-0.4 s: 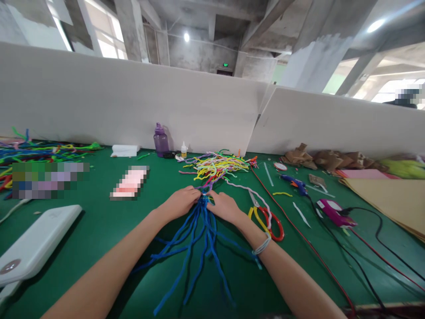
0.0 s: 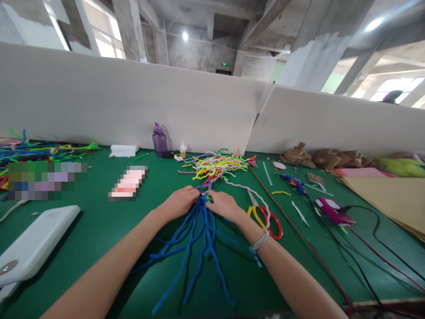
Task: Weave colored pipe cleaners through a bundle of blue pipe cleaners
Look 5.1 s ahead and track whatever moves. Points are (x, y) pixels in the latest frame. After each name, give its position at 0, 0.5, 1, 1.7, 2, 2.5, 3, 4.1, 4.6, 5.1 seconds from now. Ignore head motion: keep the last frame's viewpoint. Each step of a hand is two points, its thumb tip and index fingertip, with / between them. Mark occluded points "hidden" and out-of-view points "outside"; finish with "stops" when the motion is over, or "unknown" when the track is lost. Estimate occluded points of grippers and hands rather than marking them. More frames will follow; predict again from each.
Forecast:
right hand: (208, 202)/(206, 194) (207, 203)/(206, 195) (207, 203)/(206, 195) (213, 202)/(209, 197) (214, 205)/(208, 200) (214, 204)/(211, 205) (213, 201)/(212, 202) stops

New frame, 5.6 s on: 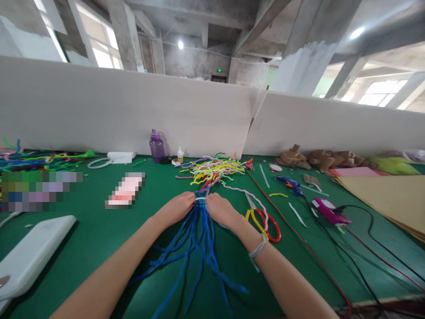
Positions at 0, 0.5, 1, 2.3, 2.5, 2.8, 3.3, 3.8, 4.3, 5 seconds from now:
left hand: (194, 203)/(195, 208) (193, 202)/(194, 206) (195, 204)/(199, 206) (194, 204)/(195, 208) (193, 204)/(194, 207) (193, 204)/(194, 208) (192, 205)/(194, 208) (194, 204)/(196, 207) (193, 204)/(195, 207) (195, 204)/(202, 201)

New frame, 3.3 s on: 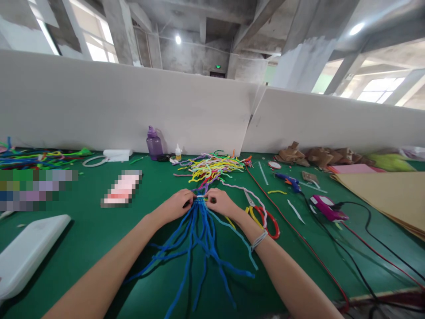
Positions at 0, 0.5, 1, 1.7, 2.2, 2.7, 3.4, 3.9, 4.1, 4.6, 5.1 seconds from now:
left hand: (191, 203)/(193, 206) (193, 202)/(194, 205) (192, 202)/(193, 205) (193, 203)/(200, 199) (195, 201)/(199, 200) (194, 201)/(196, 199) (195, 201)/(199, 199) (195, 201)/(197, 201) stops
right hand: (208, 203)/(211, 206) (208, 202)/(206, 205) (207, 202)/(206, 204) (206, 201)/(198, 198) (205, 201)/(202, 200) (206, 201)/(202, 199) (204, 202)/(198, 200) (203, 203)/(196, 198) (204, 203)/(196, 199) (207, 201)/(202, 193) (206, 202)/(203, 199)

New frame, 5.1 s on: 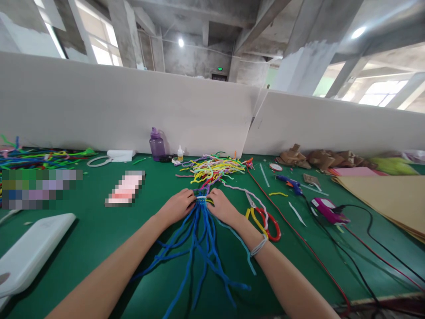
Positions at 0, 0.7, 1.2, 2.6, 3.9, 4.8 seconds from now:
left hand: (196, 203)/(197, 202) (196, 203)/(198, 203) (196, 203)/(198, 203) (196, 203)/(198, 203) (196, 203)/(199, 202) (194, 203)/(207, 199)
right hand: (208, 203)/(205, 200) (208, 202)/(204, 198) (207, 203)/(203, 196) (208, 203)/(204, 198) (209, 204)/(206, 197) (211, 195)/(204, 194)

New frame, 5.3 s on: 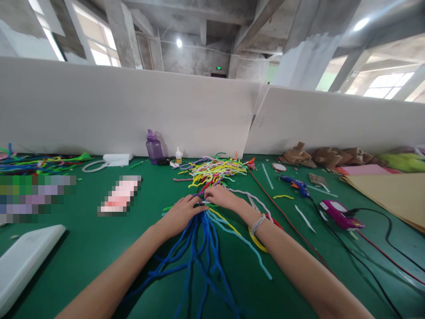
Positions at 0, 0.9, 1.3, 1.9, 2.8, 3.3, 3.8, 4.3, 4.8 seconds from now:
left hand: (193, 210)/(210, 208) (191, 210)/(211, 208) (190, 211)/(210, 209) (190, 212)/(207, 211) (190, 212)/(208, 211) (188, 210)/(189, 211) (191, 209)/(193, 212) (192, 208)/(191, 211) (193, 212)/(196, 215)
right hand: (208, 199)/(204, 200) (208, 203)/(204, 200) (205, 201)/(206, 201) (201, 203)/(203, 201) (200, 195)/(203, 195) (204, 207)/(204, 207) (209, 208)/(207, 211) stops

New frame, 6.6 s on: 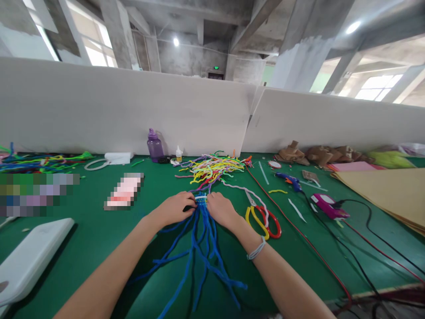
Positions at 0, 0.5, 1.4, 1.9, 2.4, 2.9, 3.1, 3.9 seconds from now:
left hand: (193, 210)/(197, 210) (192, 211)/(198, 210) (194, 211)/(197, 215) (200, 215)/(200, 214) (202, 213)/(200, 213) (202, 212)/(201, 213) (203, 213)/(202, 213) (208, 234)/(203, 231)

